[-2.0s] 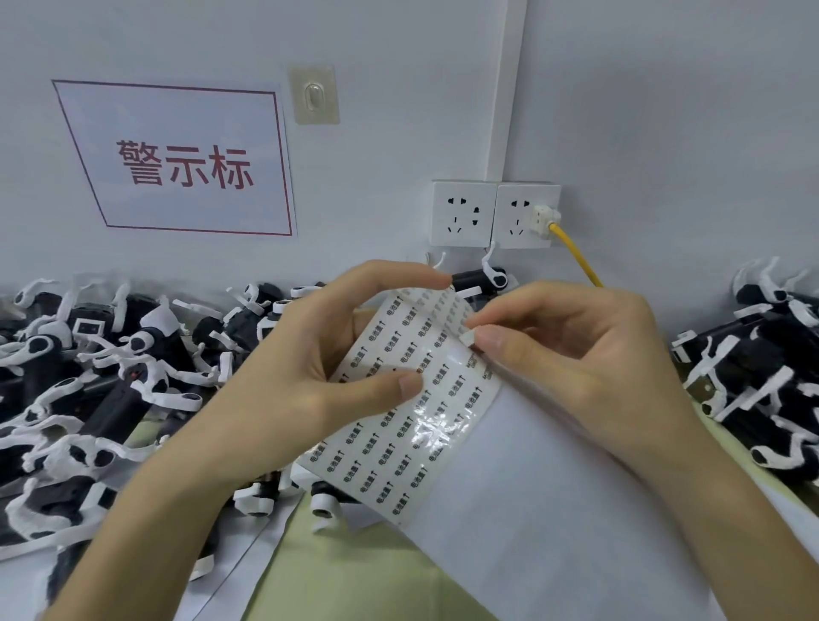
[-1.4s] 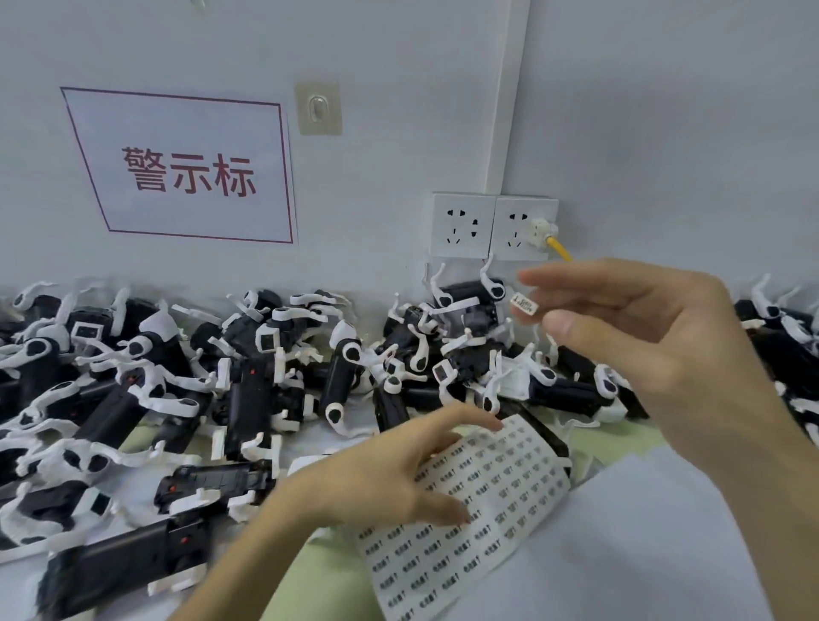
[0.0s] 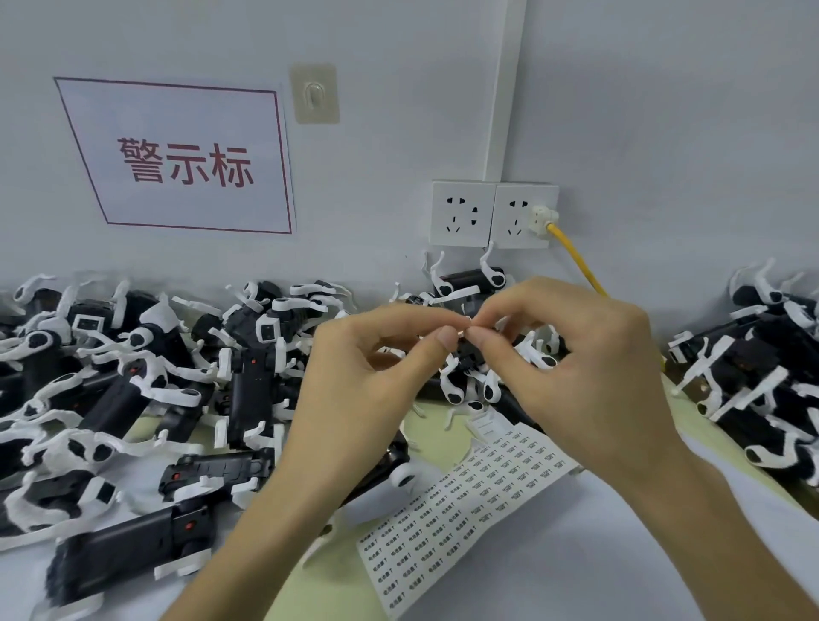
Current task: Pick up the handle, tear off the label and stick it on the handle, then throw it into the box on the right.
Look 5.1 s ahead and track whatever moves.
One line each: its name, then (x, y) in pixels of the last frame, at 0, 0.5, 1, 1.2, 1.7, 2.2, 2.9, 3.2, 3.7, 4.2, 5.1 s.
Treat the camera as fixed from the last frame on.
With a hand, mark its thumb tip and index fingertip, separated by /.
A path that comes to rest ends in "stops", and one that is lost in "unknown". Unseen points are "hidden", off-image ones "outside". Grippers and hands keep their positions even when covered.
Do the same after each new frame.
black and white handle: (377, 476) (363, 470) (405, 354) (416, 352) (427, 354) (427, 355) (429, 351) (439, 365) (435, 376) (431, 376) (445, 365)
small white label: (462, 333) (488, 295) (484, 293) (448, 328) (452, 332) (453, 332) (455, 324) (456, 334) (459, 350) hidden hidden
left hand: (453, 332)/(477, 329) (381, 505)/(401, 426) (434, 365)/(424, 279) (449, 386)/(432, 280) (460, 392)/(424, 263) (460, 391)/(424, 258) (461, 390)/(437, 259) (473, 405)/(467, 279) (463, 423)/(473, 285) (470, 356)/(472, 289) (375, 328)/(419, 366)
right hand: (475, 325)/(482, 327) (492, 307)/(493, 303) (499, 310)/(489, 306) (445, 345)/(451, 339) (453, 325)/(446, 336) (455, 326)/(446, 336) (447, 319)/(467, 369) (452, 331)/(473, 364) (459, 343)/(487, 382) (455, 346)/(478, 384) (502, 356)/(488, 345)

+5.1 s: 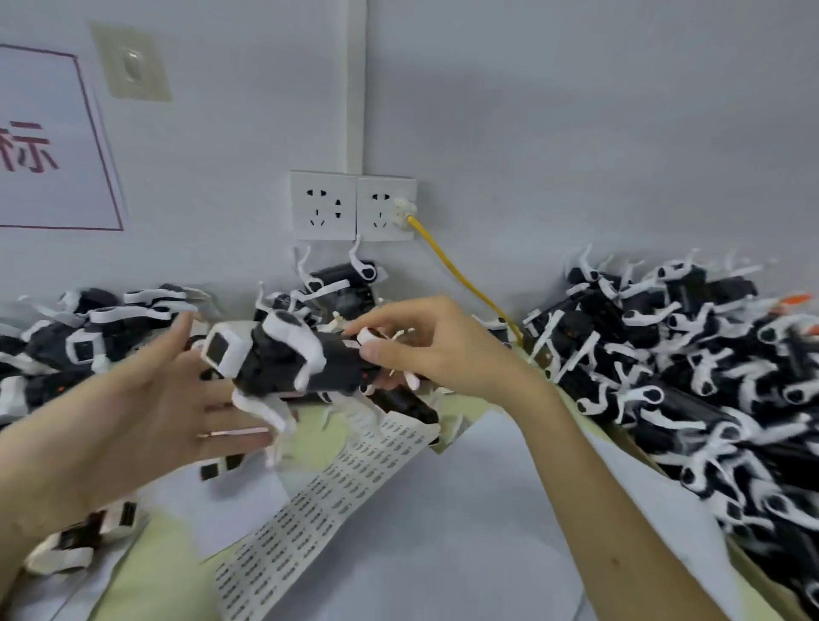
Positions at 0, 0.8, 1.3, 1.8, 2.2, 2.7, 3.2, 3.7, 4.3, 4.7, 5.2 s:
white label sheet: (326, 519) (326, 519) (360, 481) (331, 513) (317, 451) (280, 375) (270, 390) (263, 392) (258, 389) (276, 483) (317, 607)
small white label: hidden hidden hidden hidden hidden hidden (321, 343) (317, 336) (306, 341) (310, 330) (318, 360)
right hand: (363, 346)/(348, 336) (517, 258)/(493, 247) (491, 263)/(469, 262) (378, 377)/(361, 367) (361, 347)/(348, 319) (314, 359)/(313, 329) (314, 359)/(321, 347) (314, 348)/(315, 332) (319, 360)/(304, 346) (344, 339)/(317, 328) (339, 334)/(312, 359)

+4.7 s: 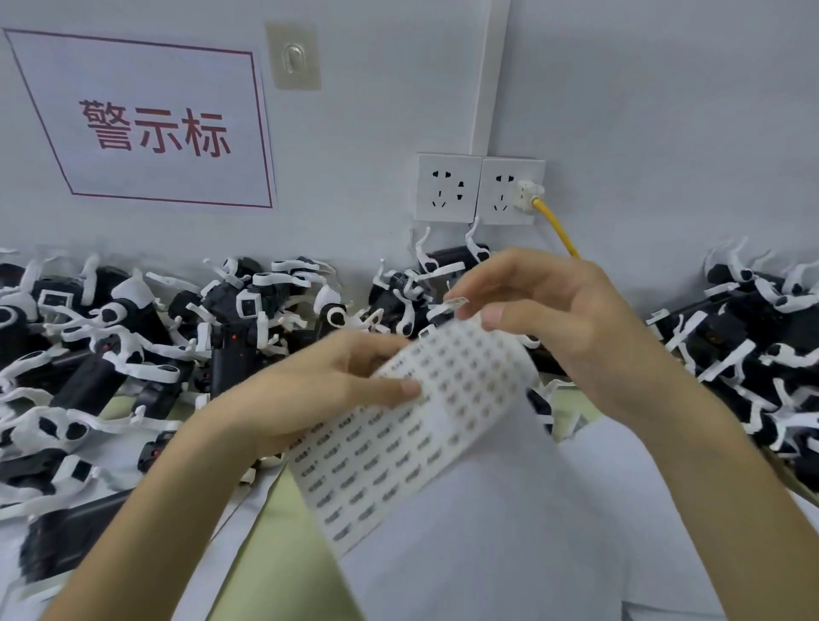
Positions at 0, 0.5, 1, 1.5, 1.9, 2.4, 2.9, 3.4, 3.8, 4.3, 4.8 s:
white label sheet: (422, 442) (460, 560) stops
black and white handle: hidden hidden (361, 407) (361, 407) (361, 407) (359, 375) (387, 363) (400, 261) (421, 249) (413, 293) (382, 299)
small white label: (454, 303) (452, 334) (451, 301) (451, 301) (463, 292) (462, 281) (463, 279) (514, 247) (518, 228) (521, 229) (496, 227)
left hand: (417, 390)/(441, 378) (447, 338)/(448, 347) (429, 320)/(450, 308) (431, 325)/(455, 307) (371, 358)/(372, 340) (373, 398)/(359, 397) (374, 363)/(381, 360) (378, 294)/(389, 276) (412, 331)/(419, 258) (410, 299)/(437, 309) (419, 302)/(439, 306)
right hand: (486, 315)/(462, 302) (472, 312)/(447, 333) (463, 306)/(459, 308) (451, 307)/(455, 307) (461, 294)/(468, 300) (467, 295)/(466, 291) (470, 297)/(467, 289) (471, 294)/(507, 249) (470, 296)/(515, 235) (482, 292)/(519, 236) (463, 303)/(497, 237)

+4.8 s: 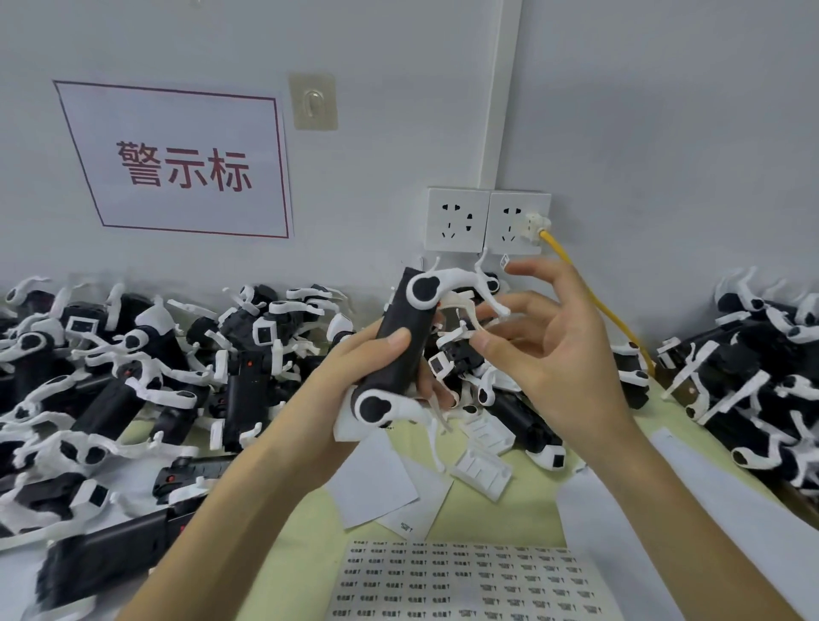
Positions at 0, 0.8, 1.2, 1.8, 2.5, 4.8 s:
black and white handle: (399, 343) (393, 331) (417, 340) (430, 348) (429, 349) (443, 375)
small white label: (504, 262) (447, 321) (452, 314) (453, 320) (455, 320) (451, 343)
left hand: (431, 336)/(450, 337) (384, 299)/(421, 332) (410, 308)/(428, 294) (426, 321)/(441, 278) (431, 320)/(434, 275) (421, 326)/(449, 380)
right hand: (472, 335)/(504, 272) (459, 333)/(452, 336) (458, 319)/(452, 325) (459, 318)/(452, 329) (460, 316)/(452, 324) (458, 335)/(464, 374)

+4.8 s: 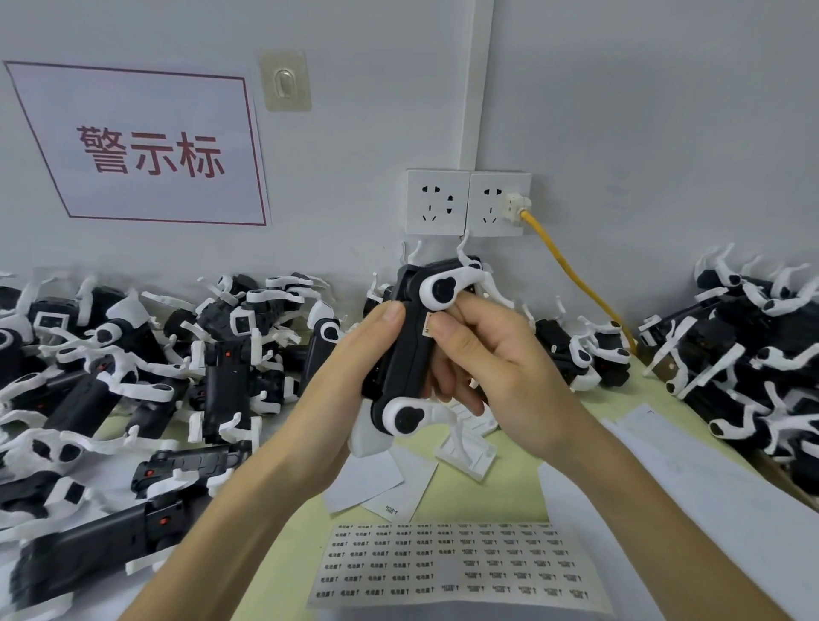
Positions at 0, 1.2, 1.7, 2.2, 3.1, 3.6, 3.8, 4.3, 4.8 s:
black and white handle: (409, 352) (372, 401) outside hidden hidden hidden hidden hidden hidden
black and white handle: (320, 348) (320, 348) (320, 348) (334, 363) (324, 392) (340, 431) (338, 452) (410, 451) (432, 396)
black and white handle: (227, 388) (227, 388) hidden hidden (279, 413) (290, 428) (301, 433) (329, 444) (343, 457)
small white label: (429, 324) (407, 387) hidden hidden hidden hidden hidden hidden hidden
right hand: (434, 315)/(443, 355) (429, 391)/(407, 360) (747, 210)/(677, 207) (625, 255)/(598, 244) (521, 299)/(501, 298) (345, 463)/(364, 390) (361, 420)/(363, 403) (421, 348)/(427, 385) (448, 320)/(416, 341)

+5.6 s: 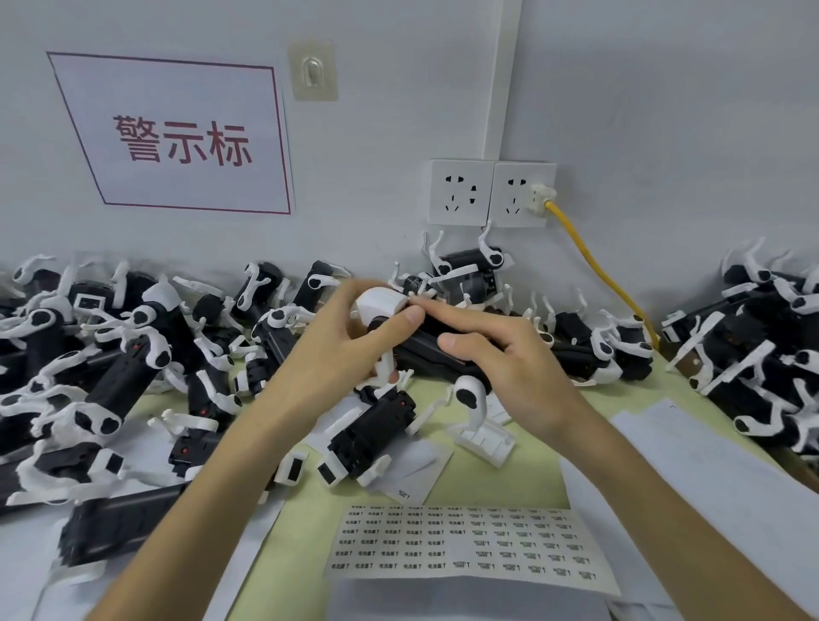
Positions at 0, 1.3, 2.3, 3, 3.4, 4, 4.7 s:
white label sheet: (467, 553) (467, 553) (444, 473) (449, 285) (446, 276) (446, 272) (453, 272)
black and white handle: (429, 343) (332, 312) (377, 427) (345, 318) (350, 308) (346, 310) (348, 327)
left hand: (419, 306)/(405, 296) (375, 310)/(368, 294) (386, 473)/(387, 443) (379, 358)/(413, 287) (385, 367)/(416, 273) (375, 354)/(413, 272) (382, 369)/(419, 283)
right hand: (442, 338)/(409, 298) (449, 525)/(448, 477) (437, 406)/(455, 387) (475, 293)/(508, 260) (465, 301)/(483, 238) (473, 296)/(487, 262) (482, 292)/(487, 279)

